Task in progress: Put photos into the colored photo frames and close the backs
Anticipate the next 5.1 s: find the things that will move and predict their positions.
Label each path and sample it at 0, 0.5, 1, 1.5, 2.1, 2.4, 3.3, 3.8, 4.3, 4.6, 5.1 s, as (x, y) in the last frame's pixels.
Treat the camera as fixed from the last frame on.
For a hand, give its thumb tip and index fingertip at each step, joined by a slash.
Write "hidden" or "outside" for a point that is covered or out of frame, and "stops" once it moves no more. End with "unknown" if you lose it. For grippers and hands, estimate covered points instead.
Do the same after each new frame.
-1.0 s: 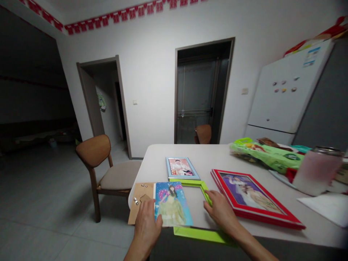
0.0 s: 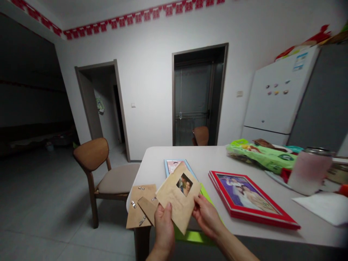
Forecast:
lime green photo frame: (196, 214) (196, 214) (196, 214) (196, 214) (196, 214) (196, 214) (192, 207) (188, 206) (189, 206) (190, 205) (187, 205)
photo card of a woman in a yellow gown: (179, 196) (194, 207) (193, 205) (191, 204) (189, 204) (191, 205) hidden hidden hidden hidden hidden
brown backing board with stand: (142, 205) (142, 205) (142, 205) (142, 205) (143, 203) (143, 201) (191, 206) (187, 204) stops
left hand: (169, 200)/(169, 193) (184, 228)/(178, 208) (184, 235)/(179, 211) (189, 245)/(184, 221) (151, 236)/(152, 209) (137, 220)/(139, 207) (195, 237)/(189, 214) (191, 245)/(187, 228) (189, 239)/(182, 214) (188, 239)/(184, 218) (186, 239)/(183, 219)
right hand: (193, 194)/(188, 189) (203, 198)/(194, 192) (203, 195)/(196, 189) (199, 194)/(195, 191) (181, 201)/(180, 195) (150, 215)/(150, 200) (205, 219)/(200, 209) (202, 210)/(196, 202) (200, 202)/(198, 205) (201, 204)/(197, 203) (196, 232)/(190, 232)

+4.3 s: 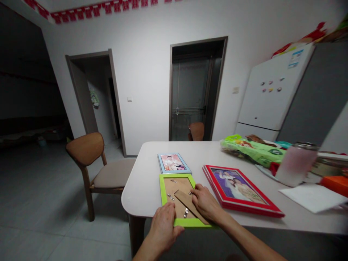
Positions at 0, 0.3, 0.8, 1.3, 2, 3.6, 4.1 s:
lime green photo frame: (183, 198) (184, 197) (182, 197) (183, 198) (182, 204) (239, 179) (234, 173)
photo card of a woman in a yellow gown: hidden hidden hidden hidden hidden (239, 177) (234, 171)
left hand: (182, 229)/(176, 205) (181, 229)/(178, 210) (179, 229)/(177, 211) (178, 232)/(177, 214) (179, 245)/(172, 213) (236, 190)/(224, 180) (233, 188)/(218, 171)
right hand: (194, 194)/(192, 197) (195, 196)/(191, 195) (189, 223)/(183, 222) (171, 201)/(169, 205) (174, 181)/(176, 183) (265, 183)/(259, 176) (259, 181)/(255, 174)

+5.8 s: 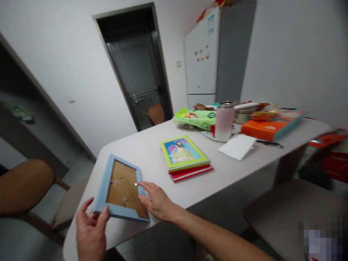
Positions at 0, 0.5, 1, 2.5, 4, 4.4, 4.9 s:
light blue photo frame: (123, 189) (133, 201) (137, 202) (133, 204) (128, 208) (137, 202) (140, 200)
brown backing board with stand: (125, 188) (129, 202) (131, 203) (132, 201) (108, 206) (89, 228) (94, 227)
pink-toned photo card with cream back: (130, 162) (130, 162) (130, 162) (130, 162) (130, 162) (130, 162) (148, 194)
left hand: (103, 210)/(88, 200) (114, 239)/(108, 224) (116, 233)/(109, 217) (116, 220)/(113, 205) (94, 213)/(101, 210) (71, 235)/(75, 233) (89, 229)/(89, 215)
right hand: (141, 198)/(137, 184) (144, 206)/(139, 201) (146, 192)/(143, 187) (117, 208)/(119, 210) (114, 208)/(115, 201) (147, 192)/(147, 181) (148, 187)/(149, 173)

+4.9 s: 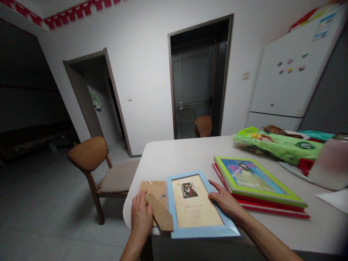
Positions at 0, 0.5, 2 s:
pink-toned photo card with cream back: (195, 201) (179, 180) (177, 188)
left hand: (150, 204)/(149, 192) (180, 199)/(180, 183) unknown
right hand: (210, 194)/(208, 181) (207, 189)/(208, 178) (185, 186)/(184, 178)

